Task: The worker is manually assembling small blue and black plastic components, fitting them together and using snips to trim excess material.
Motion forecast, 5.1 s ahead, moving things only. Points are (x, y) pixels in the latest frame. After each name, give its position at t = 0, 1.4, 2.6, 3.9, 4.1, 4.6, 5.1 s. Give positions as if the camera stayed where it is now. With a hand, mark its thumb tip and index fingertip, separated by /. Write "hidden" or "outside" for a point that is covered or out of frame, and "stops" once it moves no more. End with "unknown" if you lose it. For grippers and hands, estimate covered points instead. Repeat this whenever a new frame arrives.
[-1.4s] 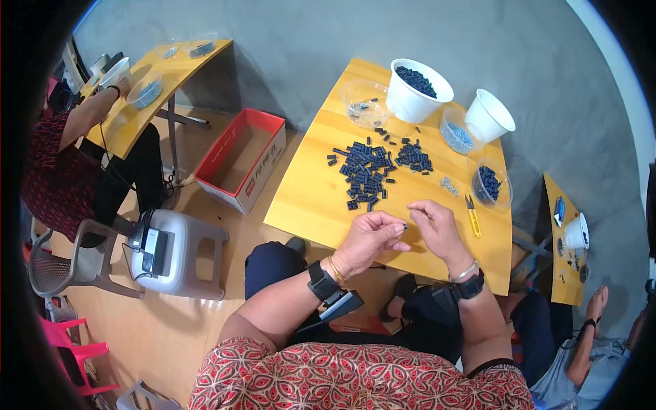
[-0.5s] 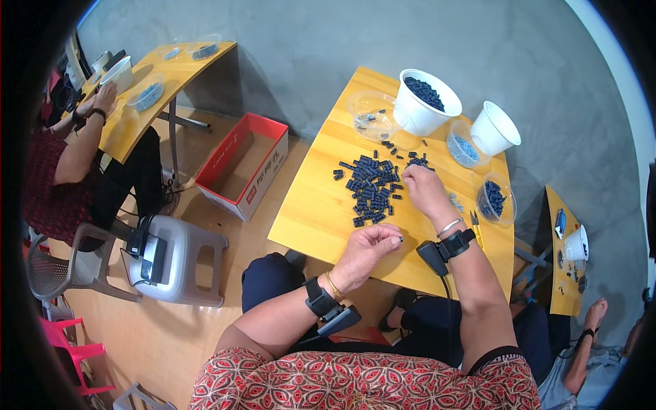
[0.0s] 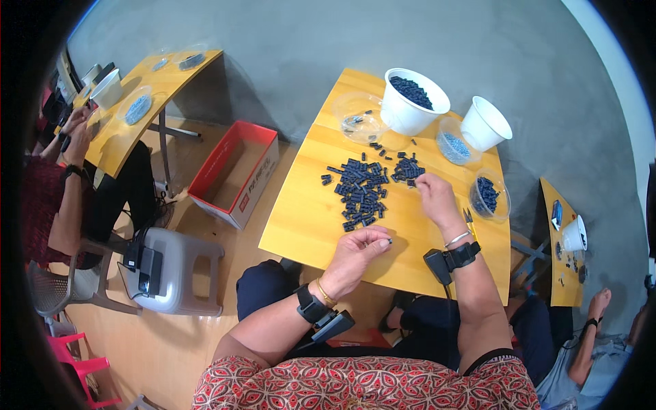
small black plastic sleeve: (390, 242) (390, 243) (396, 241) (395, 245) (396, 245) (400, 244) (406, 253)
small black plastic plug: hidden (414, 189) (405, 241) (398, 244) (400, 244) (404, 244) (409, 254)
left hand: (383, 245)/(388, 241) (384, 245)/(388, 242) (390, 243)/(395, 239) (389, 245)/(395, 244) (389, 247)/(394, 246) (392, 247)/(397, 241) (403, 256)/(404, 252)
right hand: (416, 187)/(416, 185) (418, 195)/(417, 191) (407, 246)/(406, 244) (403, 247)/(403, 248) (402, 247)/(400, 250) (407, 250)/(407, 243) (411, 258)/(412, 254)

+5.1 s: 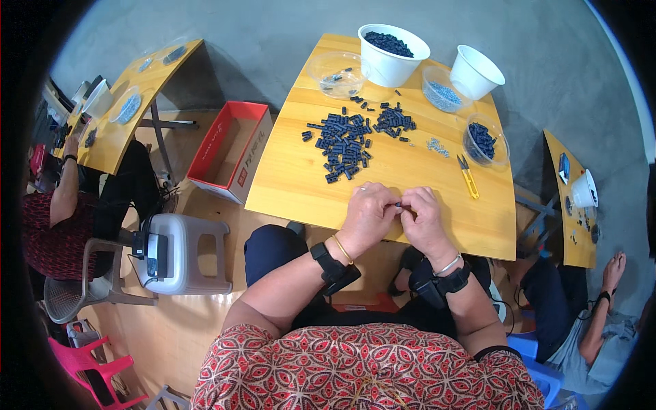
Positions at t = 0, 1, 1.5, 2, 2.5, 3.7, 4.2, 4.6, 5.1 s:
small black plastic sleeve: (397, 204) hidden hidden hidden (398, 190) hidden hidden hidden hidden
small black plastic plug: (401, 205) hidden hidden hidden (403, 191) hidden hidden hidden hidden
small black plastic sleeve: (404, 139) (404, 139) (404, 139) (404, 139) (404, 139) (404, 139) (403, 139) (397, 175) (386, 194)
left hand: (394, 208)/(395, 203) (389, 215)/(387, 218) (388, 215)/(386, 219) (395, 209)/(390, 210) (390, 193)/(392, 198) (392, 201)/(395, 201) (389, 203)/(395, 203) (385, 195)/(391, 192) (381, 196)/(386, 195)
right hand: (403, 209)/(404, 205) (401, 188)/(395, 190) (397, 188)/(394, 191) (409, 177)/(408, 174) (402, 196)/(402, 188) (495, 133)/(495, 127) (407, 144)/(408, 141) (402, 182)/(402, 176) (420, 155)/(419, 152)

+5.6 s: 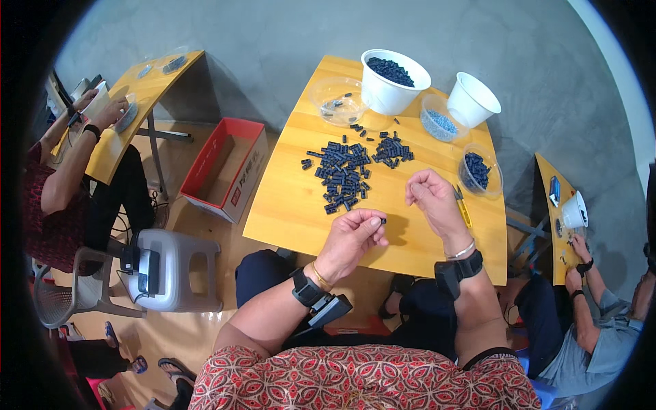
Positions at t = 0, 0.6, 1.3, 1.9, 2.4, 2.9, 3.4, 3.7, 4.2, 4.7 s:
tiny light blue insert: (411, 184) (399, 208) (386, 218) (386, 220) (386, 220) (387, 218) (385, 223) (386, 219) hidden hidden
right hand: (411, 188)/(408, 189) (403, 209)/(397, 205) (393, 218)/(390, 215) (394, 230)/(388, 227) (390, 222)/(387, 220) (390, 219)/(386, 218) (390, 223)/(386, 221) (392, 228)/(388, 209) (381, 254)/(381, 213) (391, 228)/(391, 222)

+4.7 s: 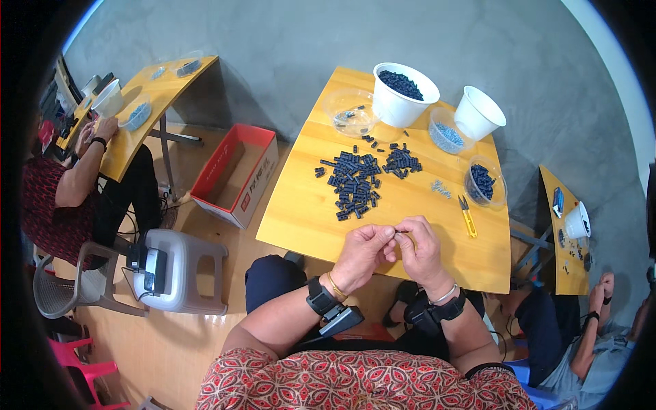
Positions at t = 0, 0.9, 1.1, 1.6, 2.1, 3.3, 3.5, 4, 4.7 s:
small black plastic sleeve: (396, 232) (385, 230) (390, 228) (385, 222) (387, 224) (389, 234) stops
small black plastic plug: hidden hidden (397, 200) (401, 214) (395, 223) (391, 233) stops
left hand: (386, 230)/(392, 237) (376, 228)/(381, 233) (379, 227)/(385, 231) (375, 222)/(384, 224) (376, 222)/(385, 227) (380, 229)/(388, 232) stops
right hand: (398, 235)/(399, 230) (404, 196)/(406, 193) (403, 207)/(402, 202) (403, 219)/(400, 215) (398, 224)/(395, 222) (396, 233)/(397, 233) stops

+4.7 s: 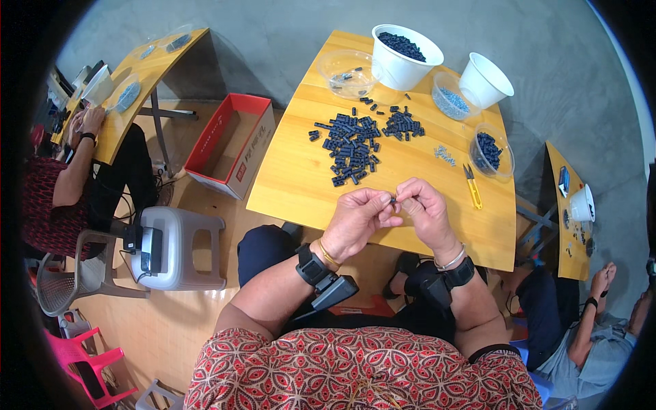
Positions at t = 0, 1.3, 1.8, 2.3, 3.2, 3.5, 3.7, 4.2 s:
small black plastic sleeve: (393, 200) (392, 197) (391, 200) (394, 201) (399, 202) (403, 203) stops
small black plastic plug: (396, 200) (396, 197) (394, 199) (398, 200) (404, 203) (407, 203) (407, 207) (409, 209)
left hand: (382, 197)/(391, 201) (382, 195)/(392, 200) (382, 196)/(391, 203) (388, 200)/(391, 209) (390, 199)/(397, 202) (394, 202)/(402, 201) (398, 205)/(403, 202) (400, 207)/(407, 204)
right hand: (399, 202)/(400, 202) (401, 198)/(402, 199) (398, 201)/(399, 202) (399, 205)/(400, 205) (406, 209)/(408, 205) (408, 209)/(409, 205) (411, 212)/(412, 208) (412, 214)/(414, 211)

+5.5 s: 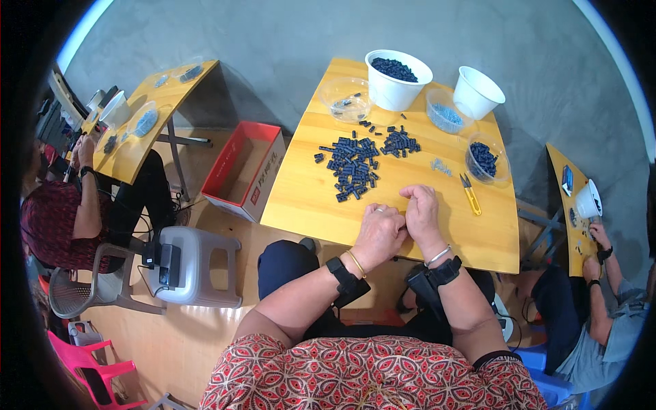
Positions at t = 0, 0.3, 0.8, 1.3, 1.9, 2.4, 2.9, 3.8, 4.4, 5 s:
small black plastic sleeve: hidden hidden hidden hidden (403, 205) (401, 206) (398, 207) (408, 249) (413, 299) (412, 301)
small black plastic plug: hidden hidden hidden hidden (408, 205) (406, 205) (402, 205) (415, 245) (422, 295) (419, 298)
yellow thread snips: (472, 195) (472, 195) (472, 195) (472, 195) (472, 195) (472, 195) (472, 195) (482, 229) outside outside
left hand: (401, 232)/(398, 233) (402, 232)/(398, 234) (399, 234)/(397, 236) (399, 231)/(397, 233) (394, 206)/(399, 214) (392, 209)/(397, 211) (391, 210)/(397, 209) (395, 257)/(404, 246) (402, 313)/(407, 292) (400, 313)/(405, 296)
right hand: (412, 200)/(404, 197) (412, 199)/(405, 198) (406, 203)/(406, 208) (409, 198)/(407, 199) (409, 211)/(412, 205) (408, 209)/(408, 204) (445, 193)/(447, 188) (469, 229)/(470, 218) (439, 344)/(439, 312) (437, 336)/(433, 308)

